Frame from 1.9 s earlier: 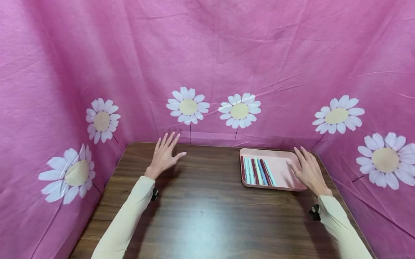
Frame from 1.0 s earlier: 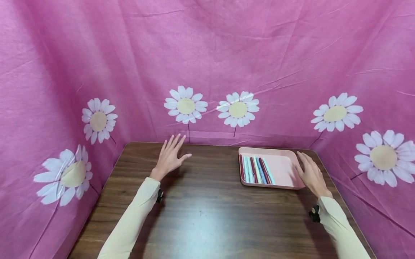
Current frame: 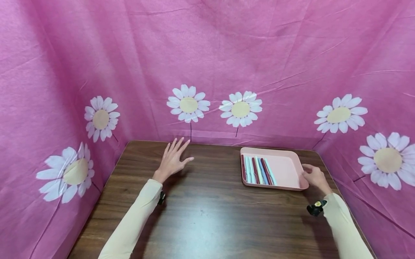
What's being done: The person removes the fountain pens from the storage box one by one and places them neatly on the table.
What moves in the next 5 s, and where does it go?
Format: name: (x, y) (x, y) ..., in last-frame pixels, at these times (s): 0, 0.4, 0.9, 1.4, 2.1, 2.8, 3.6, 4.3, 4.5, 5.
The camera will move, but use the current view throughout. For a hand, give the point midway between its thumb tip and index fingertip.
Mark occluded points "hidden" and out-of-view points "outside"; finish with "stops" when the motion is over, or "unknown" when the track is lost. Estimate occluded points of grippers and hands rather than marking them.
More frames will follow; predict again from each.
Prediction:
pink storage tray: (273, 169) (274, 169) (270, 168) (269, 167) (267, 169) (263, 168) (258, 167) (254, 166) (252, 166) (250, 166)
left hand: (194, 150) (193, 152) (194, 153) (194, 154) (196, 155) (196, 153) (200, 154) stops
right hand: (311, 170) (311, 171) (308, 172) (307, 172) (305, 172) (300, 170) (295, 170) (292, 169) (290, 169) (287, 167)

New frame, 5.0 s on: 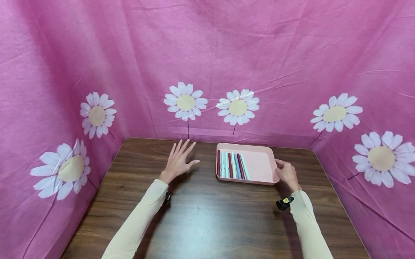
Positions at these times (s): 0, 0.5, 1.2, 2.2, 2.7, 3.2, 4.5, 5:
pink storage tray: (246, 164) (245, 164) (242, 163) (235, 161) (234, 161) (231, 161) stops
light blue fountain pen: (227, 165) (227, 165) (227, 165) (227, 165) (227, 165) (227, 165) (227, 165) (215, 158)
left hand: (200, 153) (202, 154) (206, 154) (210, 155) (214, 157) (216, 158) (217, 162) (215, 167)
right hand: (283, 166) (281, 165) (279, 164) (272, 163) (269, 163) (266, 163) stops

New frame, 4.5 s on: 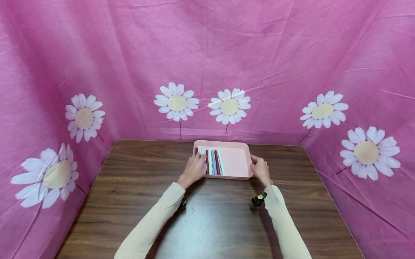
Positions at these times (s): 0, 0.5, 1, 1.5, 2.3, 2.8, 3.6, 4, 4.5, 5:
light blue fountain pen: (204, 160) (206, 159) (208, 158) (209, 155) (204, 151) (197, 150) (184, 153) (182, 155) stops
left hand: (210, 162) (208, 167) (210, 167) (211, 161) (205, 155) (198, 153) (184, 157) stops

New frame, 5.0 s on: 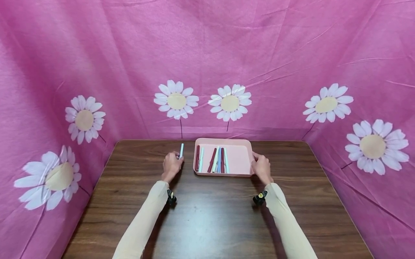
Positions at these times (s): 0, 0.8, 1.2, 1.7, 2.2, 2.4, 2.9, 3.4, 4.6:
light blue fountain pen: (201, 159) (201, 159) (201, 159) (201, 159) (201, 159) (201, 159) (201, 157) (204, 158) (205, 150)
left hand: (184, 158) (187, 145) (197, 146) (207, 150) (209, 155) (209, 157) (208, 158) (207, 163) (208, 153)

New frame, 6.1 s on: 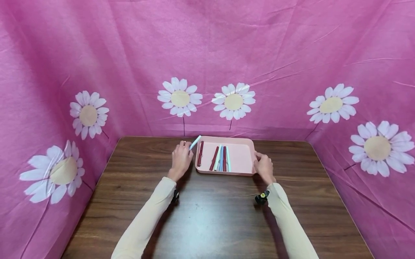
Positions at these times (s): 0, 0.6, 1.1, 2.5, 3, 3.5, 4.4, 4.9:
light blue fountain pen: (193, 145) (181, 145) (177, 149) (177, 152) hidden hidden (176, 154) (176, 154)
left hand: (193, 148) (183, 148) (180, 153) (179, 152) (187, 141) (196, 141) (209, 149) (214, 155)

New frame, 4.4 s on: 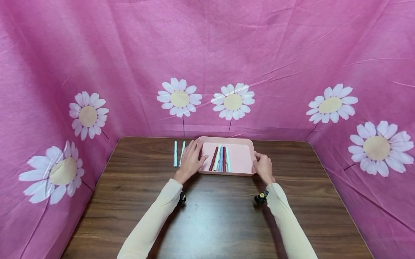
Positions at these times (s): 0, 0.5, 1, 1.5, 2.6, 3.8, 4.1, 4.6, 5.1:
dark red fountain pen: (214, 158) (214, 158) (214, 158) (215, 157) (214, 156) (213, 153) (210, 151) (203, 146) (186, 145)
left hand: (209, 149) (213, 155) (216, 159) (217, 163) (213, 162) (211, 157) (208, 155) (201, 153) (186, 151)

